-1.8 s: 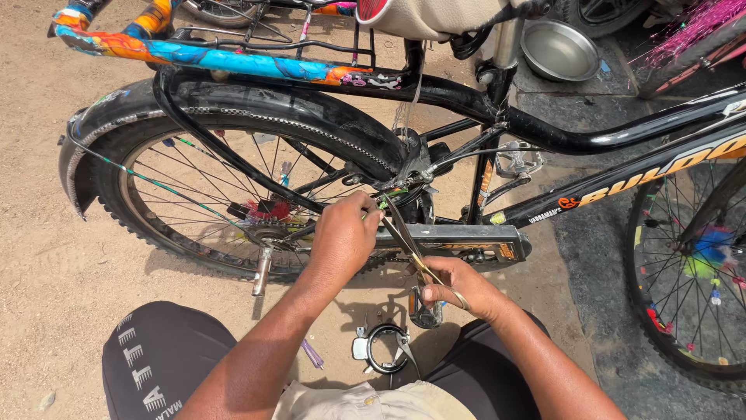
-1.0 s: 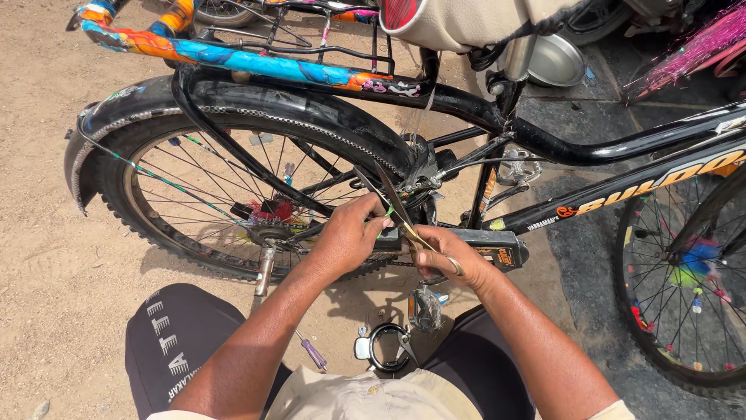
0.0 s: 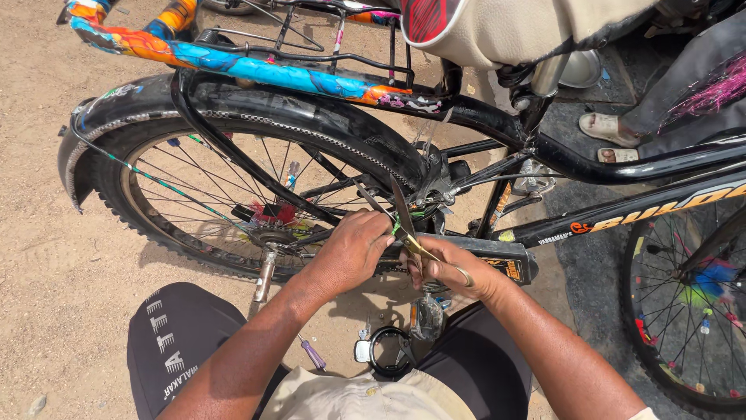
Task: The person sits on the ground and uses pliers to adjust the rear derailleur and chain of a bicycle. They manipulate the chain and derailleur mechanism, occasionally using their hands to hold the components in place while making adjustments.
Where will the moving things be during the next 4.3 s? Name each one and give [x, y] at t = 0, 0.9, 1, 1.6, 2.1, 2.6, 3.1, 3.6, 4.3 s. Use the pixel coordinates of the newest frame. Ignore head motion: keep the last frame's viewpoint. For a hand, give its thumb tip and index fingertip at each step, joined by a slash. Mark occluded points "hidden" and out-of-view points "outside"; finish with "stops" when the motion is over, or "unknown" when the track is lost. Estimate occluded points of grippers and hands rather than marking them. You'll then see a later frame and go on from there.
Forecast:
large brass-handled scissors: [409, 238] [423, 314] [430, 330] [402, 333] [402, 329] [417, 299] [398, 289] [403, 274] [396, 261]
green string piece: [395, 228] [414, 212] [414, 212] [402, 209] [378, 208] [379, 209] [369, 216] [359, 218] [376, 226]
left hand: [390, 239]/[388, 229] [354, 317]/[348, 311] [372, 279]/[371, 262] [399, 212]/[387, 207] [383, 211]/[378, 218] [370, 206]/[368, 211] [358, 231]/[358, 231] [346, 228]/[344, 231] [365, 249]/[364, 252]
right hand: [433, 267]/[403, 259] [434, 354]/[439, 319] [440, 362]/[447, 327] [413, 369]/[420, 336] [400, 368]/[417, 346] [406, 339]/[411, 318] [398, 328]/[390, 312] [402, 313]/[395, 293] [394, 296]/[392, 288]

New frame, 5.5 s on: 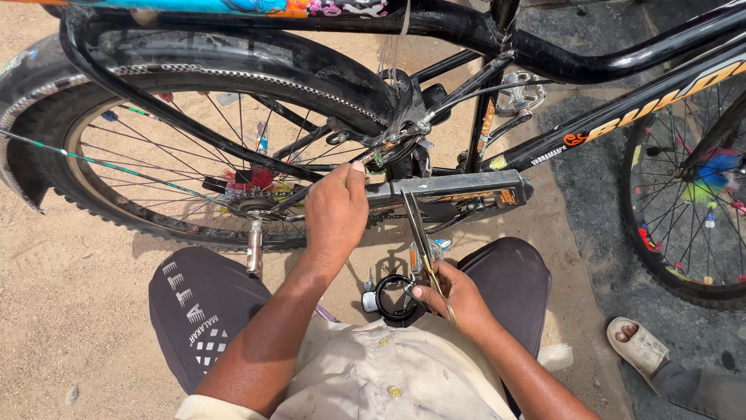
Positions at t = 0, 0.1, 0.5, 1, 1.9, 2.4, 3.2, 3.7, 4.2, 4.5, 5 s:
large brass-handled scissors: [424, 257] [421, 257] [412, 260] [396, 273] [391, 273] [389, 276] [539, 306] [523, 304] hidden hidden hidden
left hand: [361, 168]/[362, 180] [371, 175]/[363, 169] [369, 167]/[367, 154] [387, 190]/[380, 187] [369, 166]/[373, 142] [349, 183]/[356, 159] [370, 169]/[352, 169] [379, 172]/[345, 170] [372, 149]/[353, 154] [372, 153]/[356, 154] [378, 169]/[362, 159]
right hand: [413, 290]/[419, 282] [411, 291]/[419, 282] [402, 292]/[412, 279] [389, 301]/[405, 285] [383, 302]/[400, 283] [386, 308]/[399, 287] [523, 313]/[528, 324] [517, 300]/[524, 299] [402, 160]/[399, 146] [385, 167]/[380, 150] [391, 183]/[402, 190]

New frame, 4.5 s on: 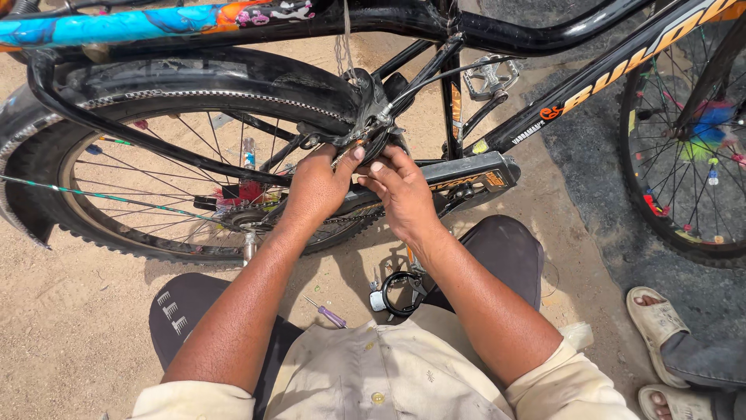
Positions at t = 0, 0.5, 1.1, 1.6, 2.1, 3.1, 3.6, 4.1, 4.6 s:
large brass-handled scissors: hidden hidden hidden hidden [477, 242] [468, 203] [418, 189] stops
steel pliers: hidden hidden [412, 279] [412, 279] [412, 279] [412, 279] [424, 248] [436, 219] [440, 218]
left hand: [359, 153]/[345, 155] [367, 168]/[351, 159] [369, 169]/[352, 156] [378, 162]/[353, 151] [361, 174]/[332, 174] [362, 173]/[335, 169] [357, 167]/[335, 157] [348, 168]/[325, 161] [338, 155]/[333, 132]
right hand: [373, 166]/[367, 149] [381, 181]/[393, 187] [421, 140]/[441, 117] [407, 92]/[416, 63] [468, 191]/[471, 183] [461, 226]/[475, 220] [403, 242]/[405, 240] [436, 218]/[435, 214] [450, 243]/[451, 244]

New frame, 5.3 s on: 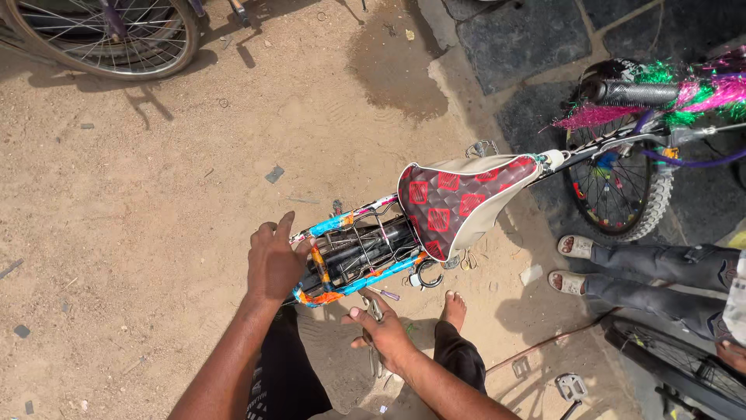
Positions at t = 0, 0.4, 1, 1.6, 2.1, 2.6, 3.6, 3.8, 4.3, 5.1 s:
steel pliers: [374, 325] [336, 336] [415, 339] [413, 343] [355, 298] [361, 318] [327, 189] [345, 184] [374, 193] [385, 194]
black bicycle with colourful rear rack: [507, 192] [411, 133] [444, 133] [428, 142] [446, 129] [448, 120] [448, 155] stops
left hand: [309, 243]/[289, 215] [303, 245]/[296, 248] [382, 310]/[378, 306] [335, 293]/[332, 306] [374, 173]/[380, 178] [393, 183]/[408, 183] [395, 194]/[407, 197] [389, 192]/[409, 197] [391, 191]/[408, 199] [396, 193]/[413, 193]
right hand: [354, 311]/[361, 292] [325, 289]/[327, 283] [405, 328]/[413, 323] [396, 339]/[407, 338] [367, 305]/[382, 311] [376, 304]/[380, 309] [338, 197]/[344, 201] [345, 194]/[347, 197] [365, 197]/[367, 198] [365, 199]/[383, 201]

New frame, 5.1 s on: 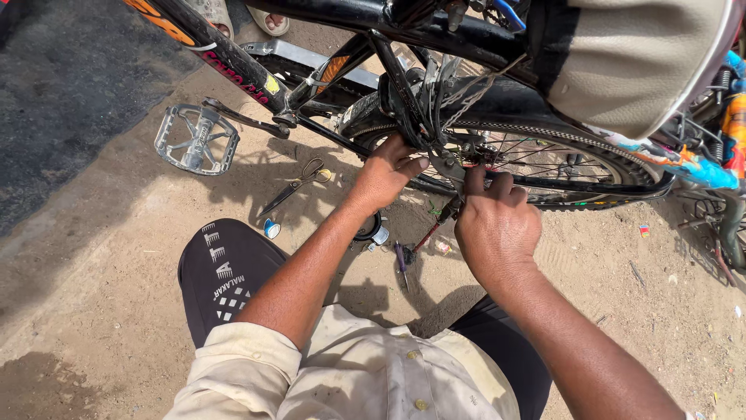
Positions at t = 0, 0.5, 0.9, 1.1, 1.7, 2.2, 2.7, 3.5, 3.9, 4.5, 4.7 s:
steel pliers: [452, 173] [457, 213] [446, 225] [448, 227] [442, 232] [440, 238] [434, 241] [432, 242] [434, 244] [441, 198] [455, 182]
left hand: [427, 162]/[420, 137] [433, 172]/[448, 152] [441, 169]/[451, 154] [432, 171]/[445, 158] [432, 170]/[447, 156] [443, 164]/[438, 158] [444, 165]/[443, 155] [436, 165]/[448, 154] [446, 162]/[443, 157] [413, 166]/[414, 147] [432, 170]/[420, 151]
right hand: [475, 201]/[484, 169] [455, 235]/[473, 219] [447, 246]/[457, 245] [448, 248]/[458, 244] [443, 250]/[451, 251] [440, 256]/[447, 256] [436, 260]/[443, 256] [438, 262]/[443, 261] [436, 262]/[440, 264] [443, 215]/[436, 211] [459, 200]/[466, 174]

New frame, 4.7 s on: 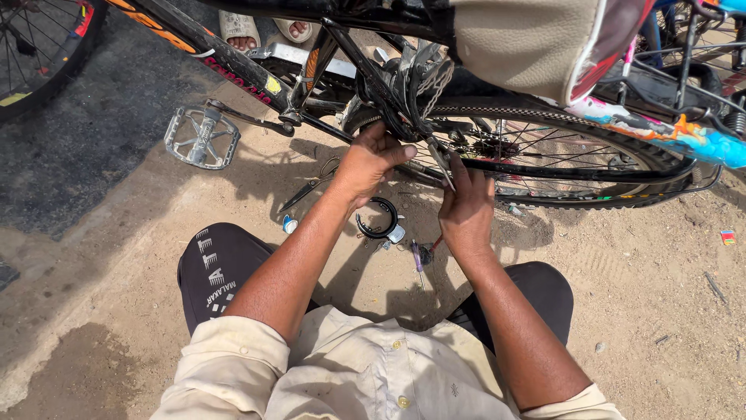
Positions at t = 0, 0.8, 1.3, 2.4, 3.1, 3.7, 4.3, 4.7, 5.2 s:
steel pliers: [441, 165] [433, 162] [434, 161] [432, 172] [427, 159] [435, 169] [438, 181] [447, 160] [441, 160]
right hand: [445, 184]/[451, 156] [433, 173]/[457, 141] [435, 172]/[458, 145] [420, 185]/[425, 185] [412, 167]/[416, 188] [423, 184]/[440, 207] [426, 194]/[435, 208] [437, 175]/[447, 179] [438, 176]/[445, 178]

